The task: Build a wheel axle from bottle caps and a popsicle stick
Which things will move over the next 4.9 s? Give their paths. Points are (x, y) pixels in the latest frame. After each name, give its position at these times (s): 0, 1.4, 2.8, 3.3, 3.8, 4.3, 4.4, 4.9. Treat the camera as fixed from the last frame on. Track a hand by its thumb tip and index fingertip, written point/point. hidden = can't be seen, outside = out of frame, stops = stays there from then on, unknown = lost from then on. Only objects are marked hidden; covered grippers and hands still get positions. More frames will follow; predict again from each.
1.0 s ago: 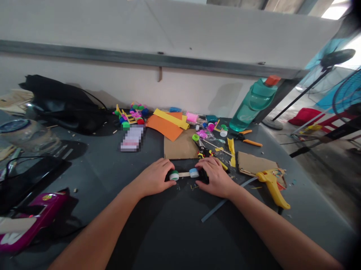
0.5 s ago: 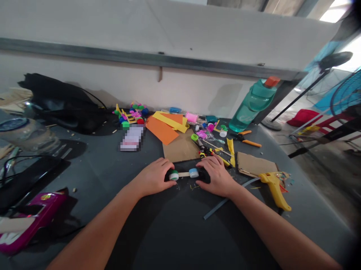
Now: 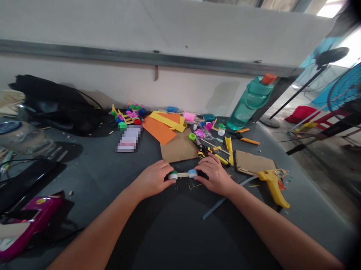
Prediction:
left hand: (175, 180)/(174, 175) (173, 183)/(173, 173) (176, 181)/(175, 178) (176, 181)/(175, 177) (175, 181)/(175, 176) (175, 180)/(178, 170) stops

